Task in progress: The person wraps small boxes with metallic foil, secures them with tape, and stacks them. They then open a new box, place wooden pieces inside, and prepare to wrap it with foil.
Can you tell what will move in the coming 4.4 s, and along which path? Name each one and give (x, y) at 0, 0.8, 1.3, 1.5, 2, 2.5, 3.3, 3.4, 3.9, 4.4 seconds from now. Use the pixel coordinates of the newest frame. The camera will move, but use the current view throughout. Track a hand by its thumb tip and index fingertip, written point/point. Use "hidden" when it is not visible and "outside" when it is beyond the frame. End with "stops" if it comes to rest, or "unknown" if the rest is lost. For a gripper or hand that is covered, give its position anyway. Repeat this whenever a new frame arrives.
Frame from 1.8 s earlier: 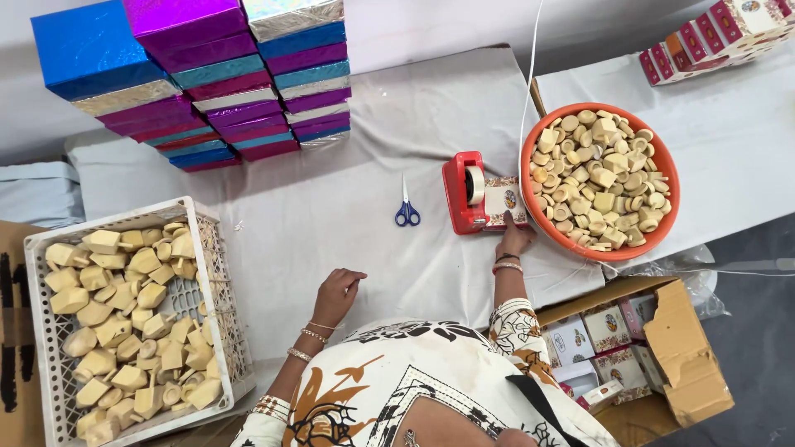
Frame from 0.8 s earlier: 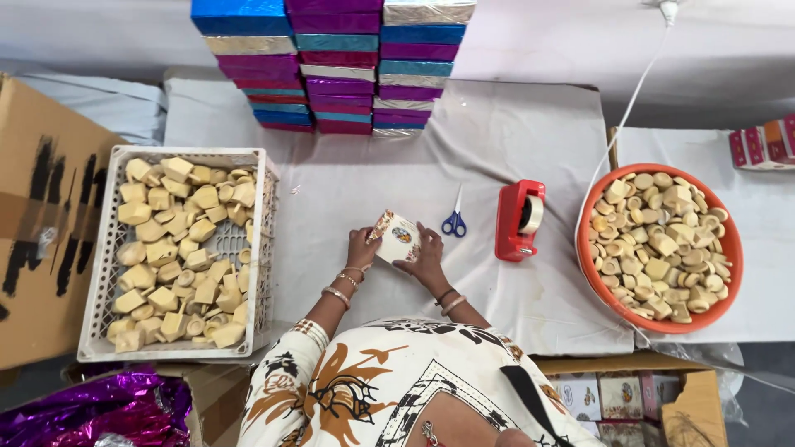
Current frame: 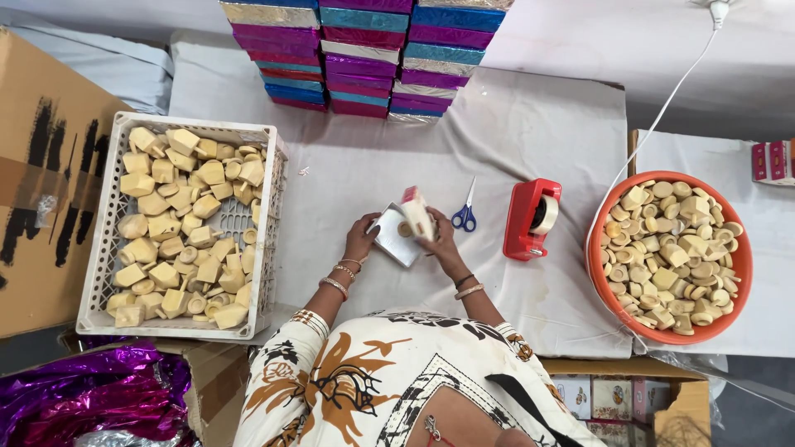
printed floral box lid: (419, 215) (439, 211) (441, 201) stops
white box base: (395, 237) (392, 235) (382, 236) (382, 236) (382, 236) (382, 236) (382, 236) (382, 236) (388, 222) (396, 207)
pale wooden piece: hidden hidden hidden hidden hidden (236, 201) (371, 222) (371, 223) (368, 204) (377, 198)
left hand: (380, 227)/(380, 213) (382, 232)/(381, 217) (228, 214)/(212, 206) (189, 238)/(180, 227) (219, 246)/(206, 236) (236, 200)/(230, 190) (375, 232)/(369, 217) (374, 233)/(368, 219) (373, 216)/(371, 206) (384, 209)/(371, 189)
right hand: (415, 238)/(429, 207) (450, 234)/(462, 207) (398, 241)/(400, 219) (407, 231)/(408, 219) (419, 225)/(424, 223) (422, 233)/(426, 230) (418, 237)/(423, 228) (418, 237)/(423, 228) (414, 240)/(419, 226) (404, 237)/(414, 210)

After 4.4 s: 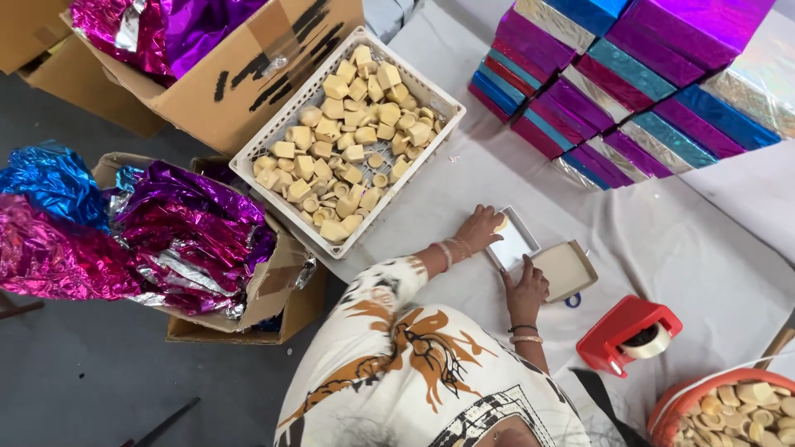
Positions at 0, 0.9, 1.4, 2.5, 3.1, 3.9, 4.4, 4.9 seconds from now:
pale wooden piece: hidden hidden (485, 226) hidden (512, 259) (505, 258) stops
left hand: (500, 238)/(503, 214) (372, 201)/(369, 183) (446, 217)/(458, 210) (509, 263)/(514, 248) (486, 239)/(498, 230) (432, 175)/(433, 169) (374, 161)/(382, 158) (374, 188)/(379, 179)

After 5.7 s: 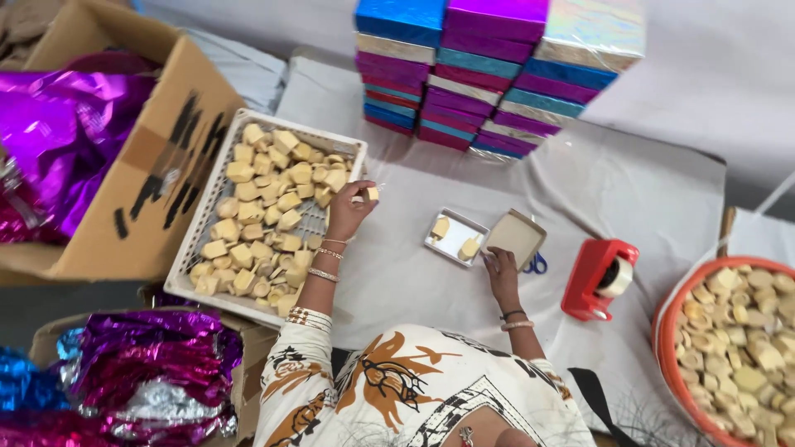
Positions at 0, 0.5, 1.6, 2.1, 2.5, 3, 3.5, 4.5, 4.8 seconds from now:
printed floral box lid: (514, 238) (514, 238) (514, 238) (514, 238) (514, 238) (525, 243) (524, 242) (471, 240) (461, 241)
white box base: (456, 237) (459, 240) (465, 247) (465, 247) (474, 246) (470, 246) (468, 245) (461, 255) (450, 259)
pale wooden piece: (370, 194) (437, 224) (475, 234) (475, 238) (474, 233) (465, 236) (463, 237) hidden hidden
left hand: (374, 202)/(372, 183) (438, 235)/(442, 215) (476, 242)/(470, 216) (478, 252)/(483, 229) (472, 244)/(482, 223) (460, 241)/(469, 227) (458, 242)/(466, 227) (452, 237)/(444, 216) (442, 238)/(432, 220)
right hand: (486, 258)/(489, 247) (485, 254)/(485, 245) (483, 237)/(477, 232) (480, 240)/(483, 232) (491, 236)/(494, 231) (507, 271)/(510, 262) (503, 275)/(504, 265) (492, 254)/(488, 248) (474, 252)/(482, 242)

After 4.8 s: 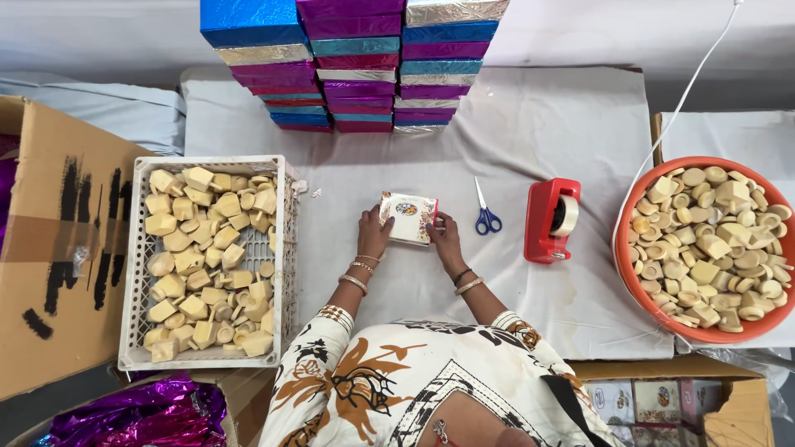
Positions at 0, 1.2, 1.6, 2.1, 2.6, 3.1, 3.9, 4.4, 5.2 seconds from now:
small white scrap: (299, 186) (300, 181) (301, 211) (302, 252) (304, 298) stops
left hand: (393, 219)/(380, 204) (318, 196)/(317, 189) (333, 237)/(338, 238) (298, 288)/(302, 284) (251, 292)/(243, 291) (263, 327)/(249, 314) (202, 380)/(196, 380) (186, 394)/(173, 384) (152, 422)/(145, 412)
right hand: (428, 225)/(435, 212) (455, 242)/(457, 230) (454, 240)/(453, 232) (456, 231)/(456, 222) (456, 223)/(455, 215) (452, 216)/(451, 212) (454, 206)/(448, 204) (383, 215)/(377, 216) (401, 217)/(394, 219)

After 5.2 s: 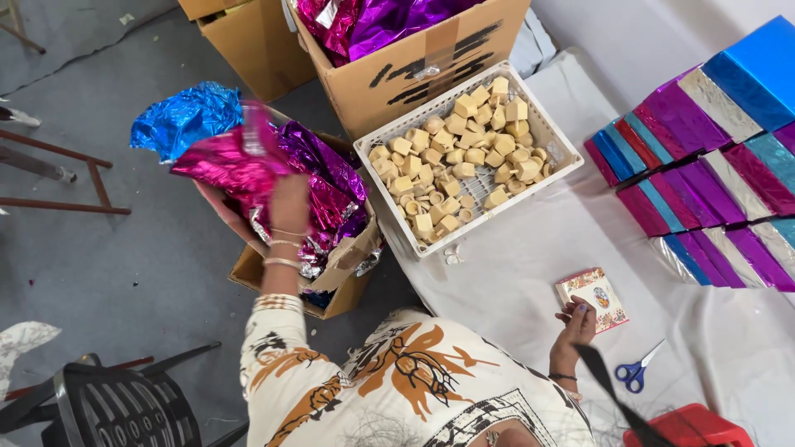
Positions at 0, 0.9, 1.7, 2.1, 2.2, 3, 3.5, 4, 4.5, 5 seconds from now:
pink and silver foil sheet: (236, 161) (386, 240) (525, 289) (584, 284) (584, 272) (535, 273) (541, 299) (573, 290) (587, 287) (563, 250)
left hand: (299, 192)/(304, 183) (450, 299)/(455, 296) (533, 252)/(536, 234) (540, 225)/(533, 225) (532, 223)/(529, 223) (515, 332)/(527, 334) (476, 304)/(478, 291) (537, 266)/(549, 236) (547, 265)/(556, 257) (554, 271)/(560, 267)
right hand: (583, 304)/(573, 298) (484, 242)/(476, 227) (608, 304)/(604, 295) (659, 364)/(655, 351) (657, 366)/(649, 352) (557, 311)/(578, 299) (573, 354)/(588, 356) (578, 356)/(586, 356) (596, 354)/(609, 351) (619, 312)/(643, 286)

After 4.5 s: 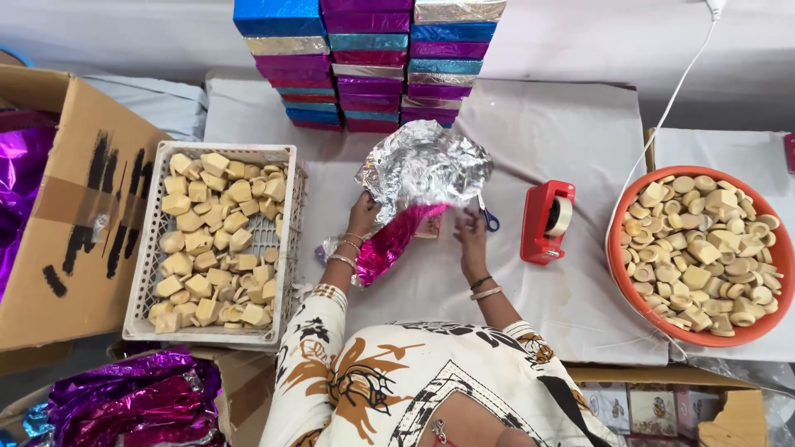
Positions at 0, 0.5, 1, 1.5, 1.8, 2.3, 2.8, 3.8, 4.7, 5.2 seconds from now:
pink and silver foil sheet: (416, 186) (358, 199) (357, 210) (376, 244) (377, 219) (384, 220) (401, 238) (407, 241) (408, 239) (401, 244)
left hand: (383, 204)/(381, 192) (374, 215)/(374, 207) (345, 250)/(344, 243) (320, 282)/(333, 279) (348, 279)/(344, 264) (338, 270)/(328, 271) (347, 257)/(344, 256) (347, 243)/(339, 242) (337, 252)/(334, 247) (328, 247)/(340, 244)
right hand: (461, 222)/(466, 209) (416, 202)/(399, 176) (413, 231)/(408, 222) (423, 266)/(416, 229) (439, 228)/(438, 202) (456, 240)/(450, 209) (468, 237)/(465, 231) (488, 208)/(482, 201) (473, 219)/(472, 222) (457, 227)/(453, 231)

